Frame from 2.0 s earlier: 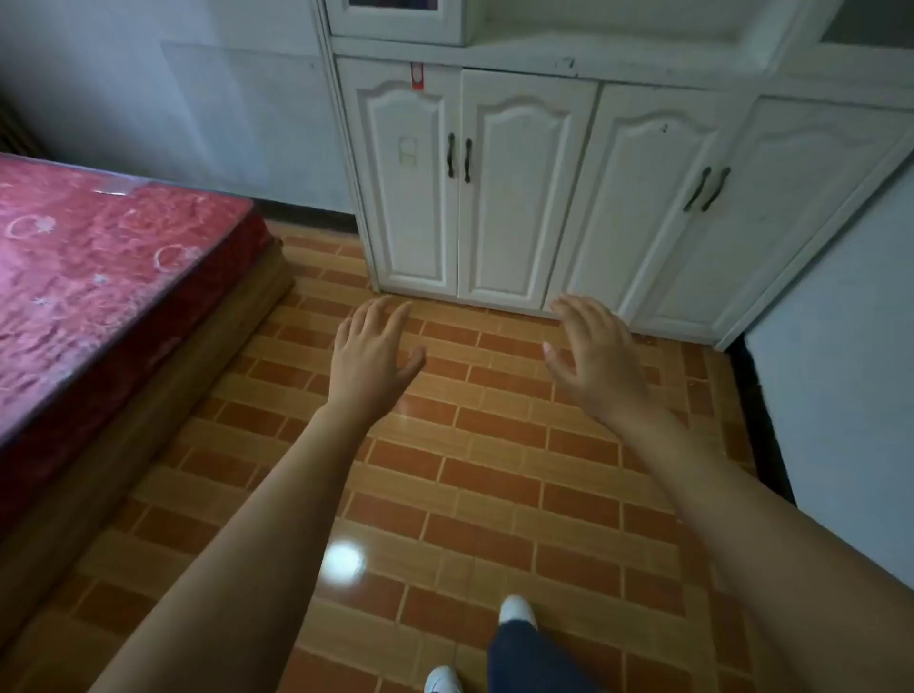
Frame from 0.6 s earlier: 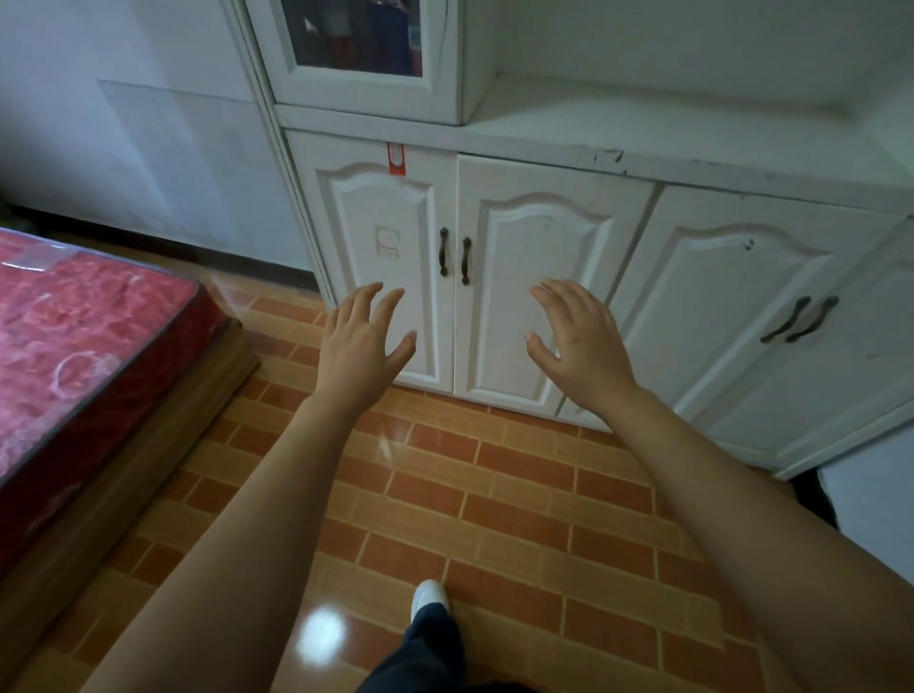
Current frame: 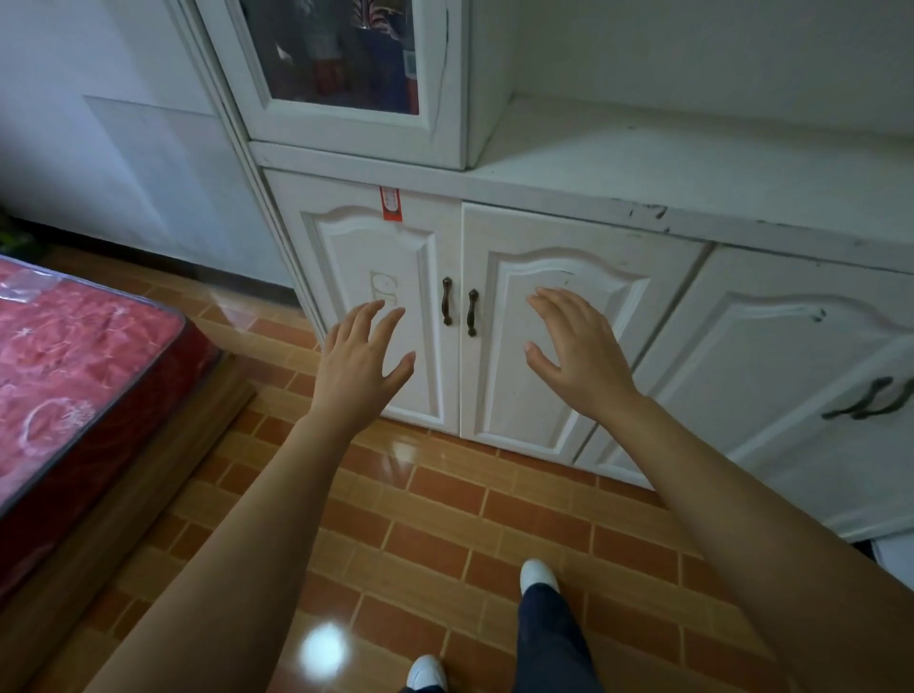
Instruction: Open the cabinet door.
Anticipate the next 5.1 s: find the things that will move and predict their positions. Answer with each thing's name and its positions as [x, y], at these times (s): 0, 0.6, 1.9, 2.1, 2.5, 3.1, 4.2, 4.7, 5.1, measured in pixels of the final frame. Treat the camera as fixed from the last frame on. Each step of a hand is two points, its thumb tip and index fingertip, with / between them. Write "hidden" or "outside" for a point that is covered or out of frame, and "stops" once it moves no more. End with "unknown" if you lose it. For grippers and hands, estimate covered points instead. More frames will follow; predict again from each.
white glass-paned cabinet door: [347, 74] [347, 74] [347, 74] [347, 74] [347, 74] outside outside outside outside
left hand: [412, 349]/[397, 306] [449, 291]/[419, 253] outside outside outside outside [347, 122]/[309, 77] [429, 142]/[373, 84] [428, 143]/[378, 79]
right hand: [527, 340]/[531, 299] [537, 257]/[518, 226] outside outside outside [446, 22]/outside outside outside [441, 10]/outside

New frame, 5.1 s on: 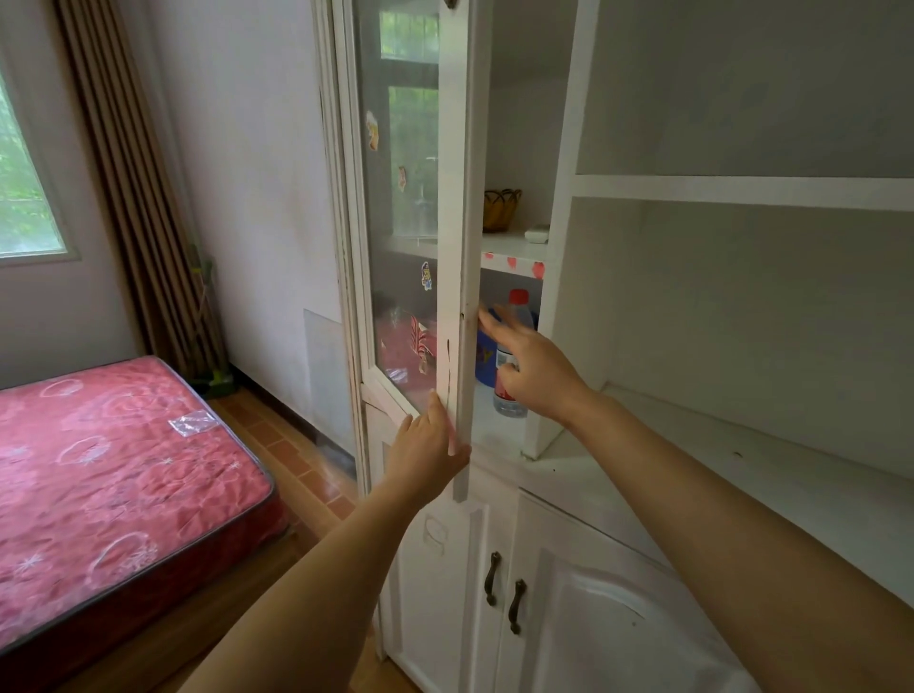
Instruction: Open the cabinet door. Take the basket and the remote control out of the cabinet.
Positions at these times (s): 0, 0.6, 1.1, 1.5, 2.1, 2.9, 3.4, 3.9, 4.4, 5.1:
white glass-paned cabinet door: [416, 214] [391, 225] [351, 238] [314, 236] [262, 229] [213, 217] [218, 211] [219, 239] stops
left hand: [476, 446]/[445, 387] [446, 453]/[414, 401] [397, 463]/[375, 400] [343, 470]/[326, 415] [248, 460]/[233, 437] [165, 449]/[131, 360] [138, 439]/[119, 350] [146, 433]/[126, 348] [273, 395]/[264, 356] [415, 412]/[409, 374]
right hand: [497, 363]/[477, 304] [455, 366]/[439, 305] [427, 386]/[420, 320] [392, 396]/[375, 331] [323, 400]/[302, 340] [276, 375]/[245, 318] [272, 360]/[240, 310] [273, 360]/[242, 312] [347, 369]/[339, 330] [504, 421]/[510, 379]

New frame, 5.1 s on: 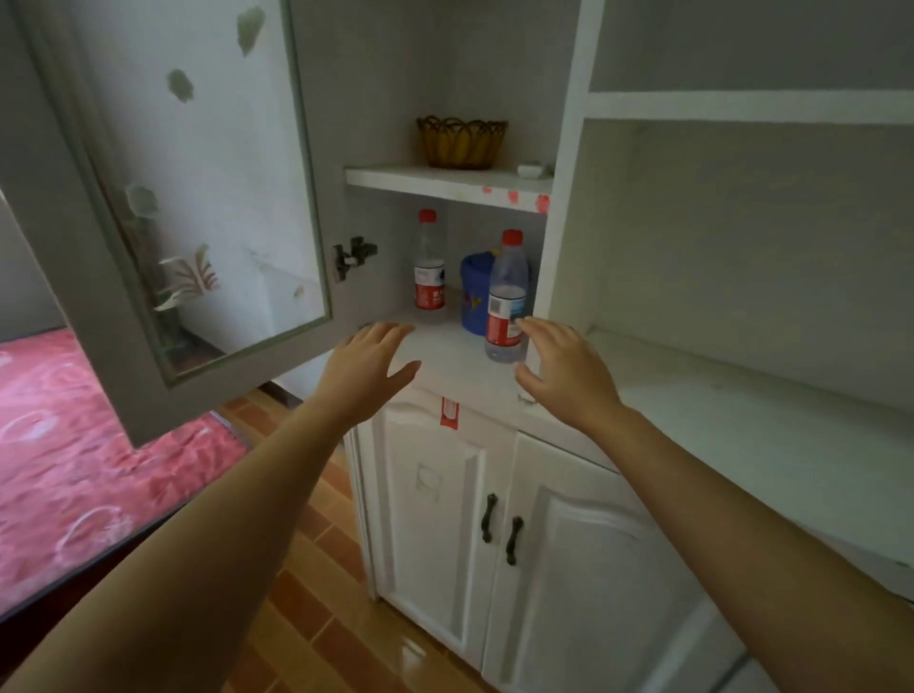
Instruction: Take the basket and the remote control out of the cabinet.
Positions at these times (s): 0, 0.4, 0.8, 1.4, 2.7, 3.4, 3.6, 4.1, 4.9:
yellow woven basket: [461, 143] [461, 143] [461, 143] [461, 143] [461, 143] [465, 144] [467, 143] [465, 141] [432, 121]
white remote control: [531, 170] [531, 170] [531, 170] [531, 170] [531, 170] [528, 167] [528, 167] [524, 164] [516, 136]
left hand: [421, 359]/[410, 320] [436, 325]/[425, 291] [441, 280]/[432, 244] [406, 258]/[409, 227] [428, 132]/[426, 107] [451, 144]/[451, 121] [452, 143]/[450, 128] [451, 142]/[450, 125] [413, 127]/[410, 105]
right hand: [517, 363]/[519, 320] [523, 343]/[526, 303] [512, 311]/[514, 274] [474, 307]/[493, 269] [499, 140]/[516, 159] [518, 168]/[528, 168] [522, 168]/[528, 170] [522, 160]/[524, 163] [510, 149]/[521, 135]

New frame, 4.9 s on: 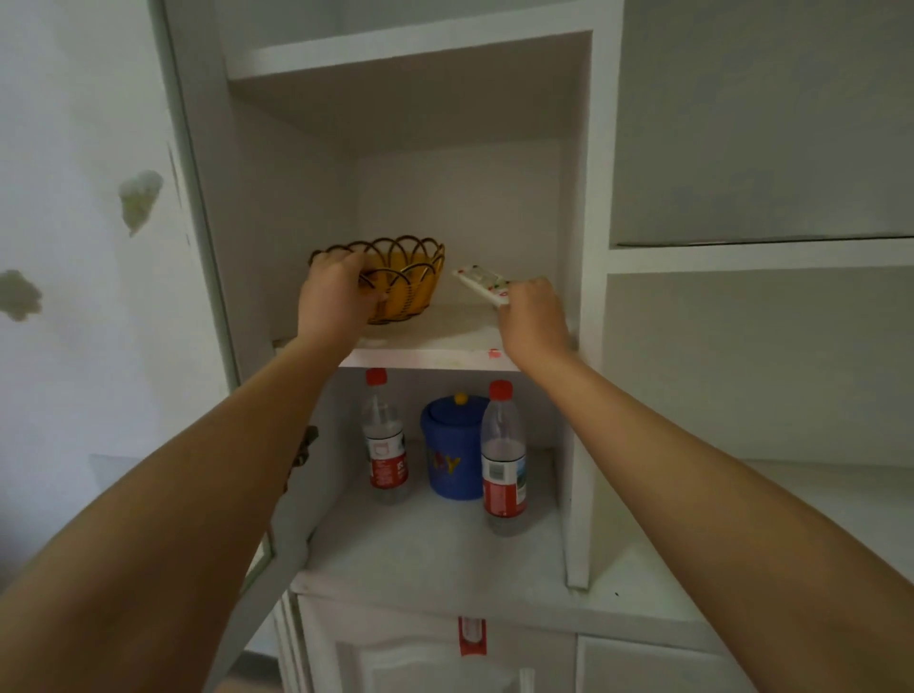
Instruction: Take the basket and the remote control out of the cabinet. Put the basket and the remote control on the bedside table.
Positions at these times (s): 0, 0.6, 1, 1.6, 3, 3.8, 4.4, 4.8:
yellow woven basket: [388, 279] [320, 352] [353, 525] hidden hidden hidden hidden hidden
white remote control: [486, 284] [530, 335] [616, 443] outside hidden hidden hidden hidden
left hand: [379, 291]/[369, 267] [309, 389]/[296, 347] [339, 594]/[315, 518] unknown
right hand: [506, 304]/[507, 287] [587, 390]/[585, 347] [777, 586]/[748, 486] unknown

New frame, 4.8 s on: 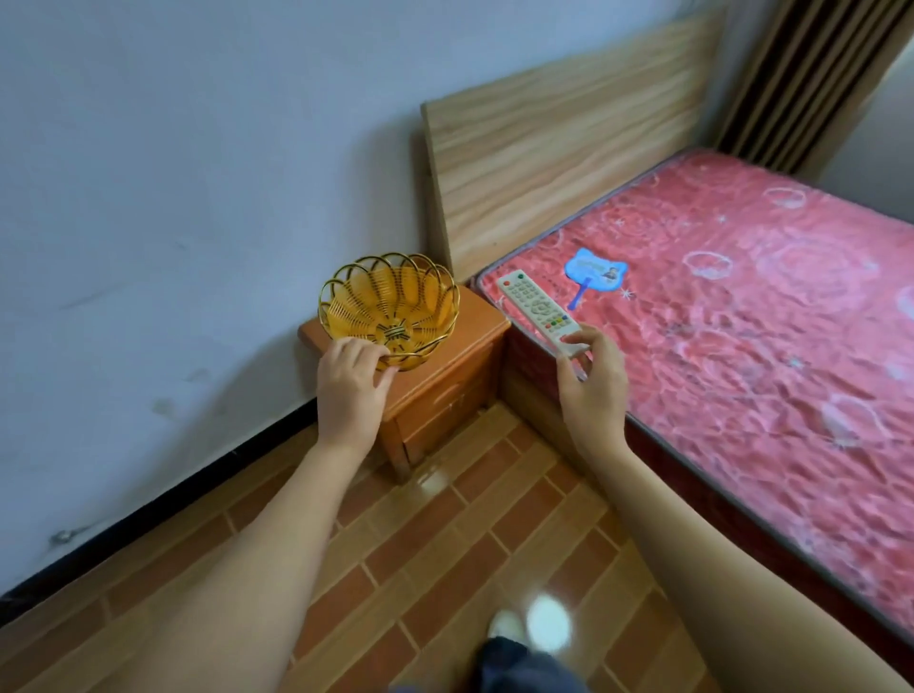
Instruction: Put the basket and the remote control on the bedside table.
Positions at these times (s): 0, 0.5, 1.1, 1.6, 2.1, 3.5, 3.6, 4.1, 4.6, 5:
yellow woven basket: [388, 309] [371, 282] [349, 260] [358, 276] [364, 306] [368, 325] stops
white remote control: [541, 312] [492, 265] [448, 239] [444, 259] [440, 297] [427, 318] [425, 317] [416, 316] stops
left hand: [391, 373]/[381, 357] [386, 309]/[377, 298] [373, 268]/[362, 260] [391, 272]/[383, 269] [393, 301]/[386, 299] [399, 330]/[396, 325] [399, 328]/[395, 324] [396, 325]/[393, 321] [395, 314]/[388, 308] [374, 259]/[369, 251]
right hand: [566, 354]/[568, 343] [519, 268]/[517, 260] [468, 221]/[465, 214] [465, 231]/[463, 228] [457, 273]/[453, 270] [439, 310]/[439, 295] [437, 310]/[437, 295] [424, 312]/[428, 298] [425, 298]/[425, 285] [418, 237]/[412, 227]

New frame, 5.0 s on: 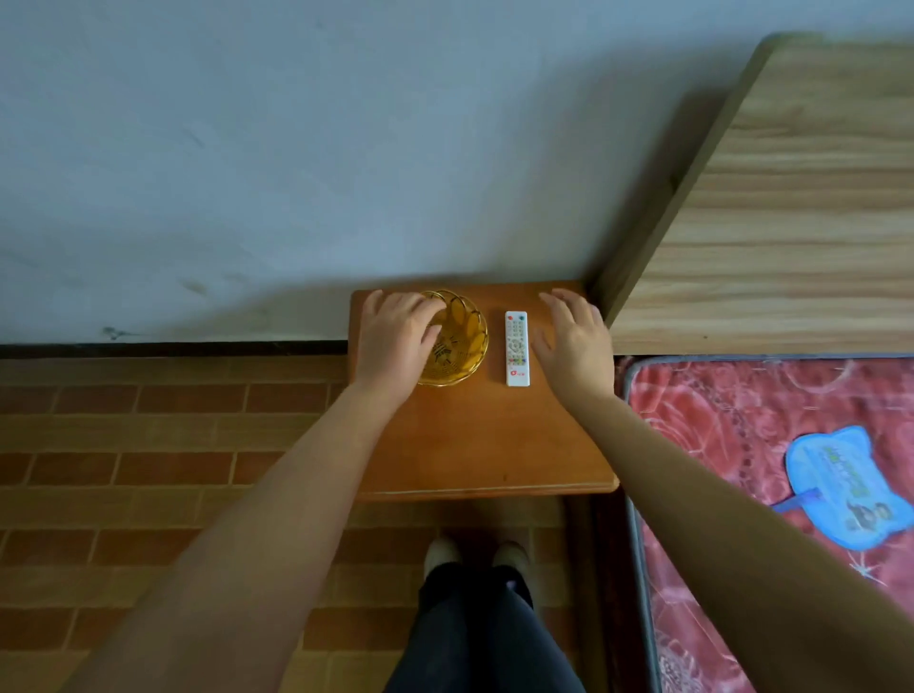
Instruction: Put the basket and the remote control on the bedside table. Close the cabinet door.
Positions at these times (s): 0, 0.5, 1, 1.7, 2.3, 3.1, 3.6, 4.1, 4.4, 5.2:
left hand: [434, 329]/[437, 307] [307, 299]/[301, 255] outside unknown
right hand: [539, 328]/[546, 297] [491, 260]/[484, 211] [45, 460]/[16, 380] unknown

